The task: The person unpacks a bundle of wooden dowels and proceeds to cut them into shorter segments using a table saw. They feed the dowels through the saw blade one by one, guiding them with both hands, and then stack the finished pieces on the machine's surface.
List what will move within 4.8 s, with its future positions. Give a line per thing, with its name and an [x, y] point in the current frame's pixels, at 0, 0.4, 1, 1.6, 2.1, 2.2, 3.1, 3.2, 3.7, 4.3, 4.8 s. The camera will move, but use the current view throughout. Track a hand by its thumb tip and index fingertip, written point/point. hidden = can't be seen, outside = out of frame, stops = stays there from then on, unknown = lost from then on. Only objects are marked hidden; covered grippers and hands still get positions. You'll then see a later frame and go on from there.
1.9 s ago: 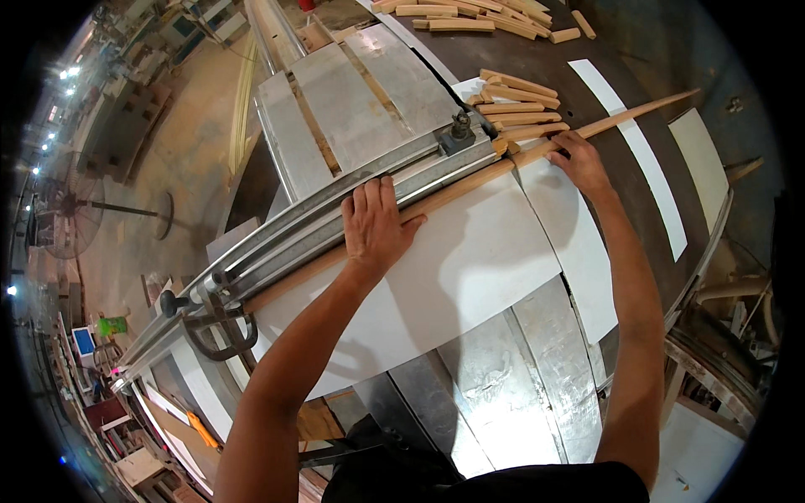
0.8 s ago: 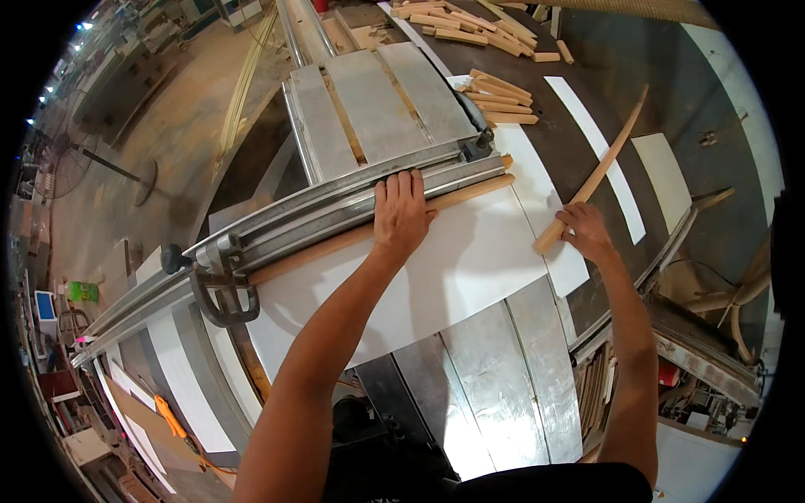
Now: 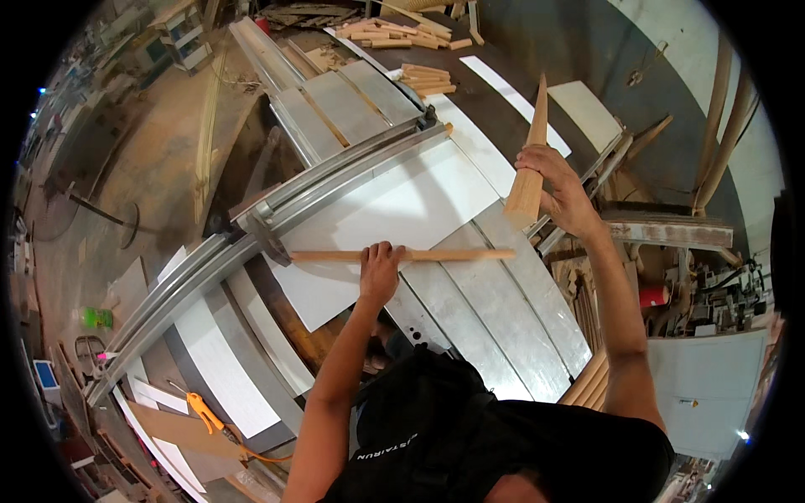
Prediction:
cut wooden dowel segment: [402, 255] [417, 266] [430, 280] [431, 297] stops
long wooden dowel: [535, 151] [541, 152] [462, 157] [429, 161] [426, 157] [426, 157] [406, 177] [406, 179] [422, 167] [432, 161] [434, 158]
sliding saw table with metal fence: [377, 211] [377, 211] [377, 211] [377, 211] [377, 211] [377, 211] [377, 211] [377, 211] [380, 205] [395, 200] [397, 195]
left hand: [394, 262]/[402, 247] [409, 276]/[416, 261] [357, 298]/[349, 288] [339, 233]/[340, 222] [333, 219]/[327, 208] [344, 212]/[331, 191] [362, 205]/[341, 176] [363, 206]/[343, 176] [381, 195]/[357, 168] [423, 171]/[400, 146] [421, 172]/[399, 145]
right hand: [522, 201]/[519, 163] [530, 200]/[526, 160] [372, 259]/[373, 236] [414, 217]/[420, 186] [392, 190]/[399, 178] [389, 191]/[395, 179] [491, 139]/[488, 126] [492, 139]/[489, 127] [486, 141]/[486, 129] stops

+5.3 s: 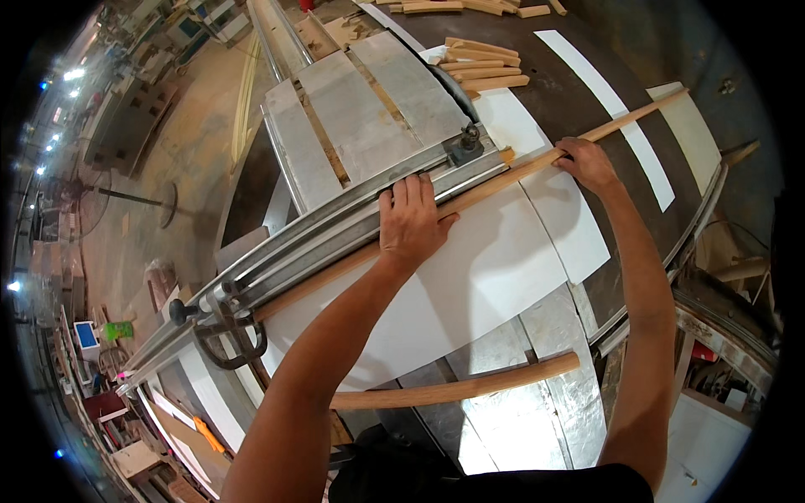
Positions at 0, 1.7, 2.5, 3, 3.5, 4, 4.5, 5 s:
long wooden dowel: [484, 190] [481, 190] [477, 193] [477, 193] [477, 194] [600, 134] [622, 173] [612, 219]
sliding saw table with metal fence: [406, 272] [404, 273] [403, 274] [403, 272] [404, 272] [402, 274] [391, 280] [391, 279]
right hand: [560, 162]/[562, 149] [561, 160]/[560, 147] [560, 161]/[559, 146] [561, 160]/[559, 147] [560, 161]/[559, 147] [564, 168]/[565, 149] [596, 240]/[598, 208] [557, 285]/[571, 249]

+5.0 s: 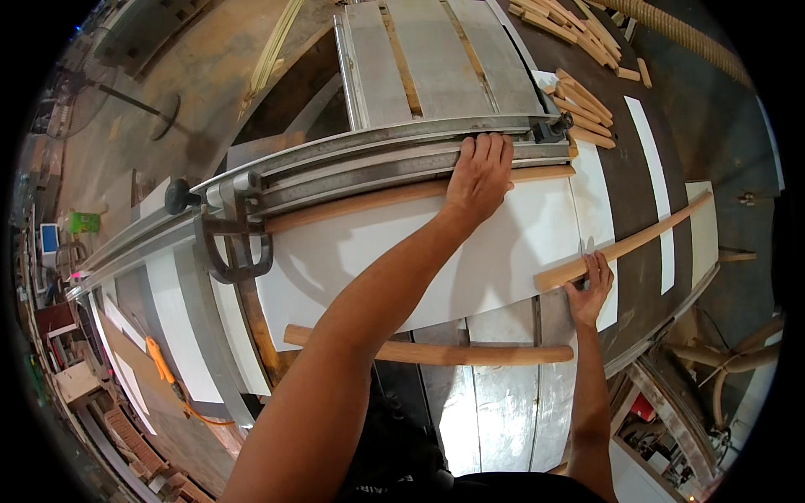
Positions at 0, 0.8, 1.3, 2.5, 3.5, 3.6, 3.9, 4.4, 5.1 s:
long wooden dowel: [629, 244] [628, 244] [619, 293] [540, 241] [494, 185] [500, 182] [498, 182] [483, 184] [498, 181]
cut wooden dowel segment: [421, 191] [421, 189] [437, 245] [437, 342] stops
left hand: [508, 184]/[502, 139] [466, 206]/[484, 173] [450, 283]/[446, 237] [396, 277]/[403, 257] [413, 206]/[392, 158] [408, 205]/[388, 157] [405, 204]/[385, 158] [412, 202]/[390, 157] [431, 200]/[416, 151]
right hand: [563, 282]/[587, 255] [558, 292]/[571, 263] [537, 338]/[557, 312] [506, 242]/[539, 243] [479, 180]/[502, 182] [475, 180]/[507, 182] [463, 182]/[500, 182] [462, 180]/[489, 181] [458, 182]/[499, 185]

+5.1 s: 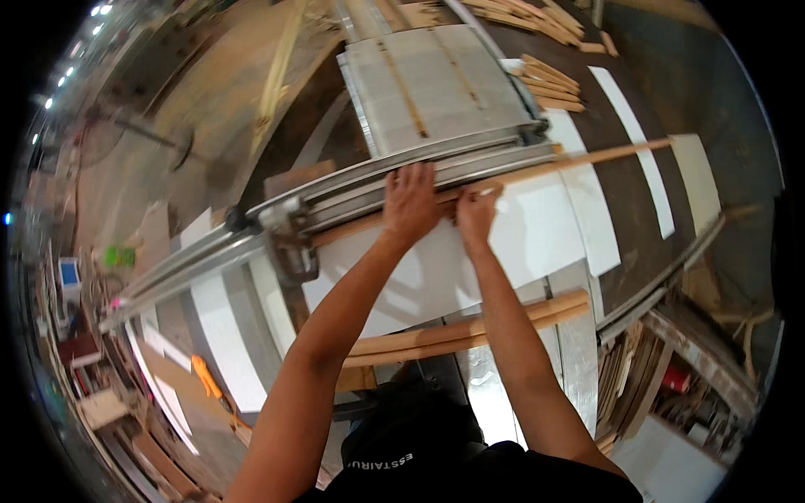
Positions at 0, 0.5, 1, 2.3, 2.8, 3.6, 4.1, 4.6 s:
long wooden dowel: [497, 181] [510, 180] [515, 175] [506, 179] [504, 179] [612, 154] [617, 159] [629, 191]
left hand: [444, 205]/[426, 166] [442, 206]/[426, 167] [490, 189]/[476, 152] stops
right hand: [464, 188]/[500, 186] [513, 174]/[530, 177] [510, 174]/[529, 175] [597, 163]/[597, 149] [597, 163]/[597, 149] [597, 164]/[598, 149] [601, 171]/[604, 156] [614, 208]/[616, 189]

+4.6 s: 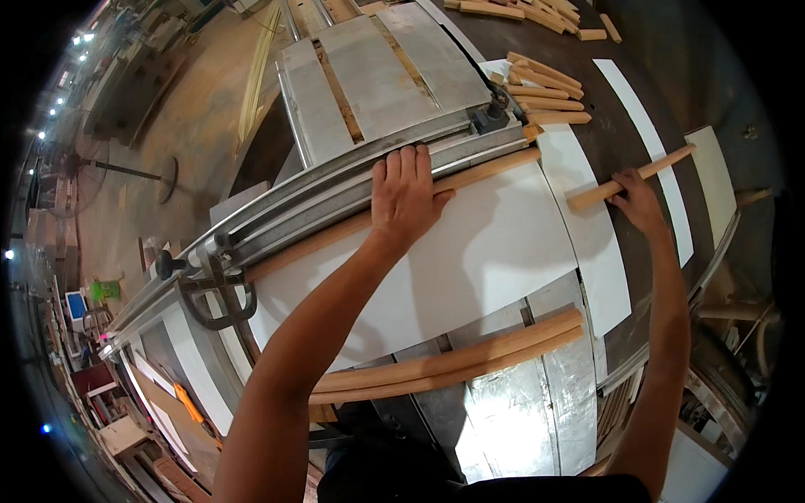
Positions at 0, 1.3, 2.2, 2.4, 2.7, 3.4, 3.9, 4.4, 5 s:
long wooden dowel: [633, 177] [592, 250] [444, 262] [456, 255] [421, 226] [409, 206] [420, 200] stops
cut wooden dowel segment: [387, 211] [405, 223] [430, 344] stops
left hand: [448, 195]/[421, 149] [428, 270]/[411, 221] [406, 366]/[394, 330] [361, 278]/[333, 236] [365, 247]/[326, 199] [365, 245]/[331, 197] [377, 229]/[345, 188] [378, 228]/[344, 187] [374, 227]/[339, 186]
right hand: [615, 200]/[617, 176] [577, 272]/[584, 236] [407, 274]/[420, 264] [479, 246]/[484, 257] [456, 205]/[453, 227] [437, 187]/[432, 203] [425, 193]/[424, 212] [487, 172]/[499, 175] [477, 172]/[491, 175]

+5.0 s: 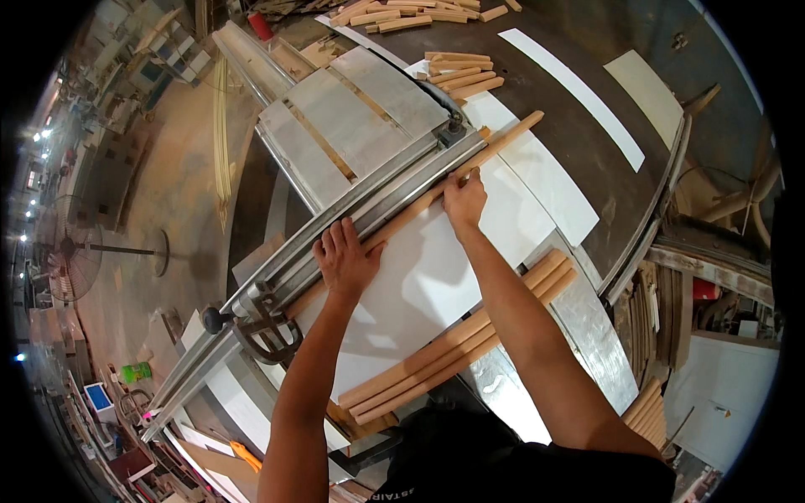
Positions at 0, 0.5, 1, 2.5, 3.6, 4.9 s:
long wooden dowel: [415, 207] [417, 205] [416, 205] [393, 219] [389, 225] [473, 329]
left hand: [382, 244]/[345, 217] [382, 242]/[345, 217] [381, 243]/[344, 216] [380, 238]/[347, 216] [387, 236]/[356, 217] [490, 373]/[481, 335]
right hand: [452, 175]/[464, 174] [449, 175]/[461, 176] [450, 175]/[460, 177] [445, 172]/[457, 173] [454, 167]/[461, 170] [516, 412]/[523, 401]

